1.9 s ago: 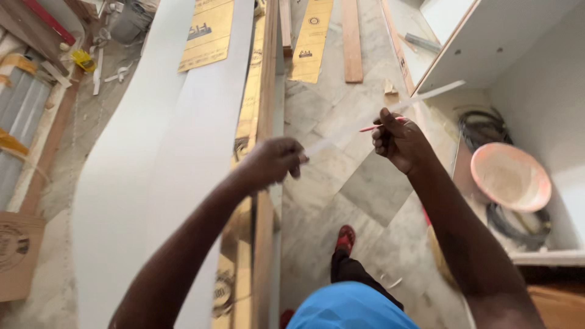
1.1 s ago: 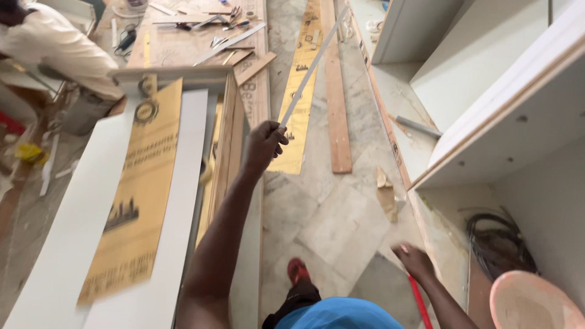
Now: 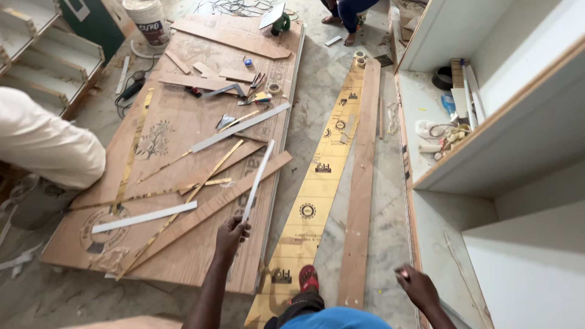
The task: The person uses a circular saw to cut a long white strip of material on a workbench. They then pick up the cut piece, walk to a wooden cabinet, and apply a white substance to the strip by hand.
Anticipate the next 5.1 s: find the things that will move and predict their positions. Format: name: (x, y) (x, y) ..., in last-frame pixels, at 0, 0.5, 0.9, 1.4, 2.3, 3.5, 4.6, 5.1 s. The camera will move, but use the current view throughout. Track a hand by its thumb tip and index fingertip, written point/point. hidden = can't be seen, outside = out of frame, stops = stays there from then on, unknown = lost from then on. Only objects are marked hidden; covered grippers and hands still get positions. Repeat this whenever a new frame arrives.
long white edging strip: (255, 187) (274, 68) (269, 21) (259, 21) (260, 12) (256, 39) (260, 26) (263, 28)
red pencil: (403, 273) (394, 127) (389, 58) (345, 12) (291, 15) (260, 58) stops
long plywood plank with tapered end: (232, 38) (232, 38) (232, 38) (232, 38) (232, 38) (254, 44) (256, 34) (256, 34)
left hand: (243, 218)/(246, 217) (271, 94)/(271, 94) (274, 48)/(274, 47) (264, 25)/(263, 26) (273, 19)/(273, 21) (261, 46)/(259, 46) (265, 36)/(264, 36) (270, 44)/(270, 44)
right hand: (392, 269)/(396, 265) (406, 163)/(411, 168) (384, 64)/(383, 66) (345, 20)/(343, 20) (301, 21)/(296, 22) (271, 53)/(269, 46) (287, 53)/(279, 50) (291, 18)/(292, 17)

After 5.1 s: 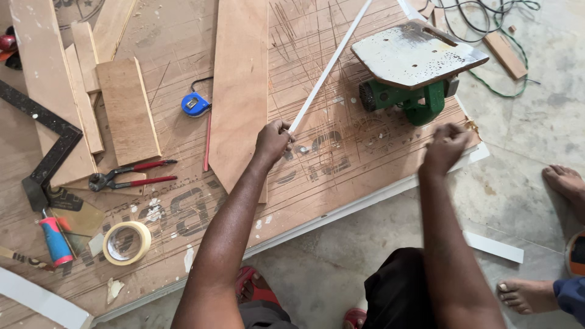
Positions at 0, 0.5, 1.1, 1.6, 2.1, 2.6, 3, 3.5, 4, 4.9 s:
long white edging strip: (324, 75) (321, 82) (341, 98) (389, 102) (388, 98) (388, 93) (401, 84) (401, 83) (416, 76) (434, 70)
green circular saw: (413, 73) (415, 75) (460, 120) (445, 143) (396, 155) (399, 137) (379, 120) (379, 103) (377, 100) (376, 98)
left hand: (289, 132)/(292, 129) (282, 148)/(280, 138) (291, 124)/(297, 117) (327, 118)/(325, 110) (319, 119)/(317, 112) (329, 118)/(329, 110) (328, 118)/(330, 113) (329, 116)/(330, 114) (324, 115)/(329, 113) (329, 118)/(330, 114)
right hand: (436, 126)/(446, 124) (438, 103)/(429, 97) (509, 149)/(499, 144) (488, 151)/(487, 148) (425, 159)/(431, 149) (423, 152)/(432, 143) (398, 143)/(408, 133) (388, 119)/(395, 114) (390, 113)/(398, 109) (386, 113)/(390, 108)

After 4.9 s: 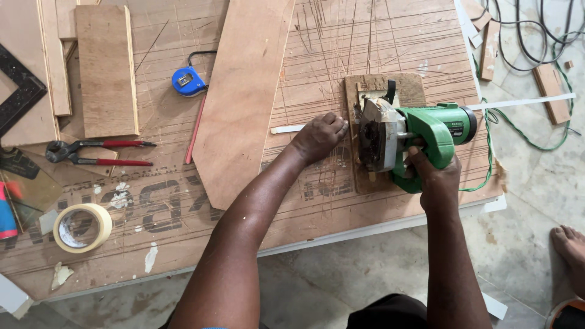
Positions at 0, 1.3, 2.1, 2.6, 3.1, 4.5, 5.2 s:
long white edging strip: (480, 107) (484, 112) (484, 111) (484, 111) (484, 112) (495, 111) (488, 113)
left hand: (341, 131)/(343, 126) (345, 138)/(346, 132) (342, 137)/(346, 134) (341, 138)/(345, 140) (341, 138)/(345, 132) (342, 133)/(344, 129) (342, 138)/(344, 139)
right hand: (411, 149)/(417, 144) (410, 150)/(414, 142) (410, 147)/(416, 143) (411, 153)/(417, 145) (411, 155)/(418, 143) (425, 133)/(427, 123) (413, 151)/(419, 139)

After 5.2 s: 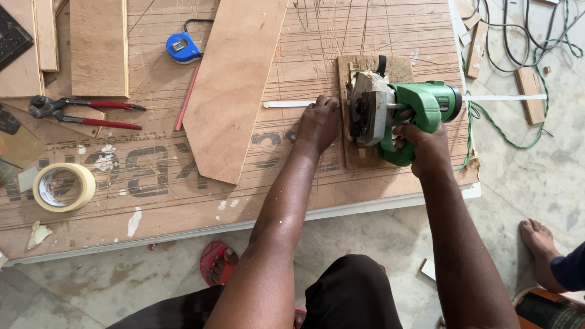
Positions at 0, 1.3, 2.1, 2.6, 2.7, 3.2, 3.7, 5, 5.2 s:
left hand: (332, 117)/(334, 118) (332, 115)/(336, 108) (331, 113)/(335, 102) (329, 116)/(335, 104) (330, 116)/(335, 104) (331, 113)/(334, 104) (331, 113)/(335, 105) stops

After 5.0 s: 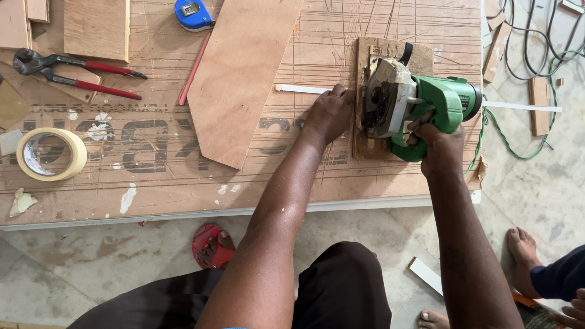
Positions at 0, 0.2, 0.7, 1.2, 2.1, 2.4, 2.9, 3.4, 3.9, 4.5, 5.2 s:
long white edging strip: (488, 104) (489, 104) (489, 104) (491, 104) (469, 94) stops
short white strip piece: hidden hidden hidden hidden (317, 96) (321, 86) (334, 142) (312, 157) (280, 207) (219, 230) (174, 90)
green circular saw: (413, 101) (413, 101) (413, 98) (413, 96) (472, 93) (462, 115) (385, 94) (387, 90) stops
left hand: (345, 106)/(351, 96) (344, 107)/(350, 100) (344, 110)/(350, 106) (345, 114)/(347, 114) (330, 95)/(332, 91) (343, 87)/(342, 89) (349, 120)/(346, 111) (324, 149)/(318, 141) (320, 229)/(339, 229) (255, 245)/(277, 236) (167, 93)/(177, 80)
right hand: (417, 131)/(424, 118) (417, 130)/(424, 118) (417, 128)/(423, 117) (417, 124)/(424, 113) (510, 114)/(504, 112) (473, 167)/(476, 168) (393, 136)/(395, 122) (394, 126)/(383, 119) (374, 225)/(363, 191) (354, 214)/(341, 186) (211, 29)/(200, 34)

